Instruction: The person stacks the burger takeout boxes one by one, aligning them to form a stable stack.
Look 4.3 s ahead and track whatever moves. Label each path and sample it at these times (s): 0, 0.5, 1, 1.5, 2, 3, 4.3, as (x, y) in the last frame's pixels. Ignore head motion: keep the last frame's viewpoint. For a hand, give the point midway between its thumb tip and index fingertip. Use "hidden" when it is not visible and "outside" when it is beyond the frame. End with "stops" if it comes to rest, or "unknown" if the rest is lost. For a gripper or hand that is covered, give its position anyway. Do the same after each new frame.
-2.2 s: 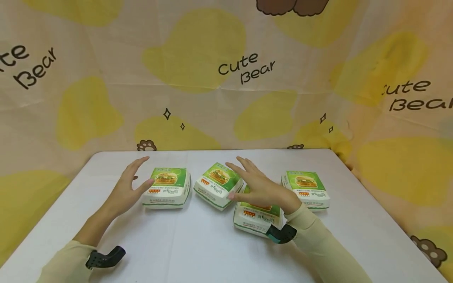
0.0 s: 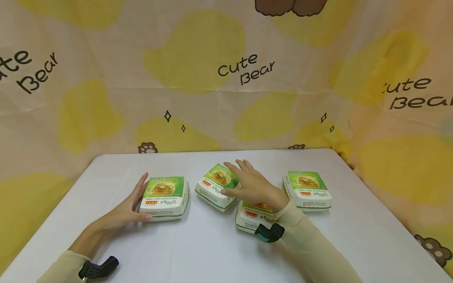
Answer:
green and white burger box: (164, 198) (165, 198) (165, 198) (165, 199) (165, 198) (164, 201) (163, 207)
green and white burger box: (219, 187) (218, 187) (217, 188) (214, 189) (213, 174) (192, 172) (161, 181)
left hand: (146, 194) (148, 195) (149, 195) (150, 194) (150, 195) (149, 195) (152, 201)
right hand: (220, 177) (220, 182) (221, 189) (218, 189) (218, 176) (202, 173) (171, 179)

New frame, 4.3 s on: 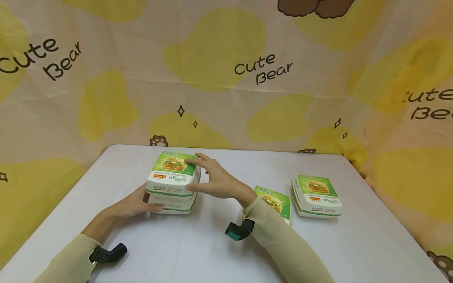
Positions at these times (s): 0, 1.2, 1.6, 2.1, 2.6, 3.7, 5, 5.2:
left hand: (162, 194) (161, 195) (162, 196) (161, 196) (160, 194) (131, 167) (140, 142) (140, 143)

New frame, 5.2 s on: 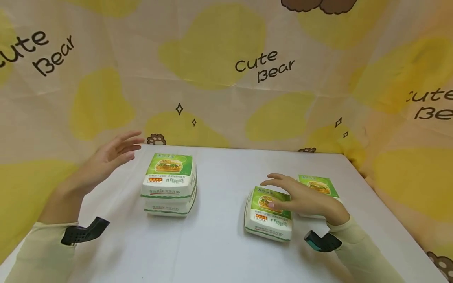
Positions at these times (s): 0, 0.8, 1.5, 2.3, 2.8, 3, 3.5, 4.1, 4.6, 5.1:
green and white burger box: (269, 214) (271, 213) (268, 208) (266, 208) (266, 205) (265, 202) (264, 196) (248, 176) (233, 163) (211, 156)
left hand: (136, 143) (143, 152) (147, 166) (149, 168) stops
right hand: (261, 195) (270, 209) (268, 204) (271, 204) (270, 202) (271, 199) (268, 193) (254, 175) (240, 162) (219, 154)

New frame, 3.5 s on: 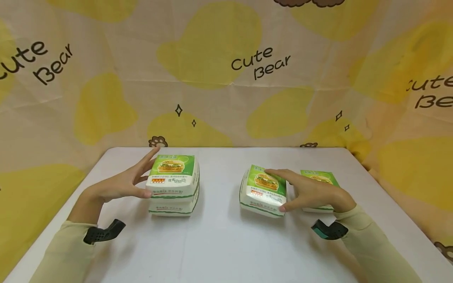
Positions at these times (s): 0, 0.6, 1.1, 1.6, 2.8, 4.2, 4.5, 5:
green and white burger box: (263, 191) (247, 172) (230, 159) (208, 152) (169, 159) hidden (166, 159) (167, 158)
left hand: (153, 171) (153, 172) (153, 172) (153, 172) (153, 180) (153, 182) (153, 182) (147, 174)
right hand: (270, 189) (255, 172) (240, 160) (218, 152) (175, 153) unknown

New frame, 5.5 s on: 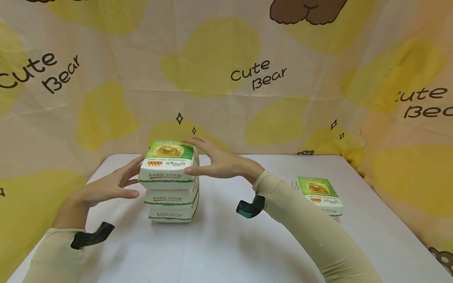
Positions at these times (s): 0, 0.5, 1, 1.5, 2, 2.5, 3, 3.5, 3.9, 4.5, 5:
green and white burger box: (319, 197) (319, 197) (319, 197) (319, 197) (319, 197) (319, 197) (319, 197) (319, 197) (316, 196) (306, 195) (299, 196)
left hand: (142, 173) (135, 165) (131, 155) (128, 149) (126, 145) (127, 145) (129, 146) (133, 147) (133, 146) (132, 146) (136, 149)
right hand: (180, 156) (197, 151) (213, 157) (232, 165) (252, 171) (269, 171) (288, 171) (302, 172) (312, 191) (304, 193) (297, 193)

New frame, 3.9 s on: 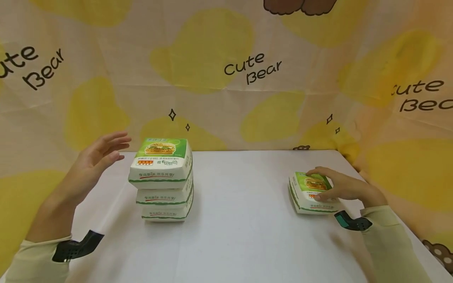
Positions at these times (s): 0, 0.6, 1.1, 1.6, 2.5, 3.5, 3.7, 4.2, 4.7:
green and white burger box: (312, 193) (302, 193) (294, 193) (293, 193) (292, 192) (292, 192) (292, 193) (291, 192) (287, 176)
left hand: (122, 144) (120, 145) (126, 147) (133, 152) (135, 157) (136, 158) (137, 159) (140, 161) (142, 161)
right hand: (308, 188) (299, 189) (293, 190) (292, 190) (291, 189) (293, 190) (292, 190) (292, 189) (290, 175)

